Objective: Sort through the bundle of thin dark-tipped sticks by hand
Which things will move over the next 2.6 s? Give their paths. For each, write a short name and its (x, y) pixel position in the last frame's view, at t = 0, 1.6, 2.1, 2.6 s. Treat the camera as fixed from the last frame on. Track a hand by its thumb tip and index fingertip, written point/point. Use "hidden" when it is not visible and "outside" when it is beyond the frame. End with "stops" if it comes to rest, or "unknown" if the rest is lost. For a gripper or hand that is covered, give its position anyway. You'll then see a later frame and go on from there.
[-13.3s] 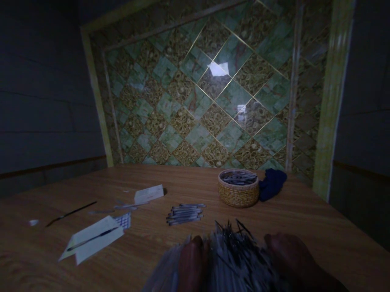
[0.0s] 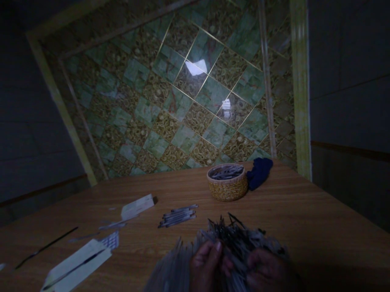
thin translucent stick: hidden (201, 236) (194, 237) (190, 239)
left hand: (222, 243)/(225, 251) (209, 236)/(210, 242) (195, 232)/(196, 239) (195, 238)/(196, 242)
right hand: (243, 275)/(247, 273) (251, 273)/(255, 273) (255, 267)/(260, 264) (234, 240)/(232, 240)

